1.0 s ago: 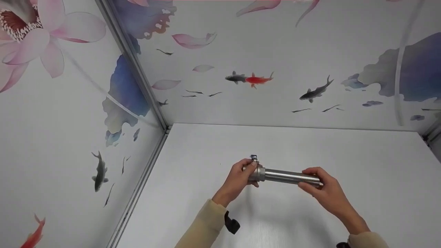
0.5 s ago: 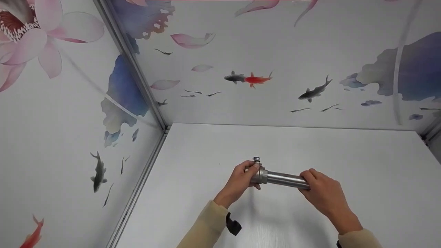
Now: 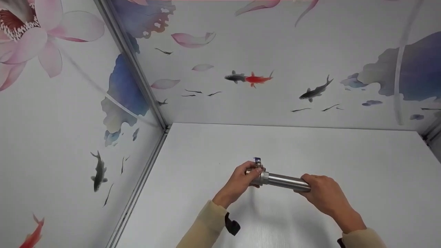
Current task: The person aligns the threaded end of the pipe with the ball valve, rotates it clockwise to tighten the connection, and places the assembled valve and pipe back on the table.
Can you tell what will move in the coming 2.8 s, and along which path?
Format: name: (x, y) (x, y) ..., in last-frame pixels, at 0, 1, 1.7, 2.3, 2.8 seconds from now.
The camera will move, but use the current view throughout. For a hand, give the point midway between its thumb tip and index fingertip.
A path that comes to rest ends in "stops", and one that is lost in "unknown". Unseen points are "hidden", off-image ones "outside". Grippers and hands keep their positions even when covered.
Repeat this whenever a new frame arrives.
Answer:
steel pipe: (295, 183) (290, 188) (284, 201) (280, 209) (280, 211)
ball valve with blue handle: (258, 176) (257, 178) (254, 191) (252, 199) (252, 201)
left hand: (265, 169) (265, 174) (261, 188) (258, 197) (258, 199)
right hand: (302, 190) (296, 197) (290, 206) (289, 215) (287, 214)

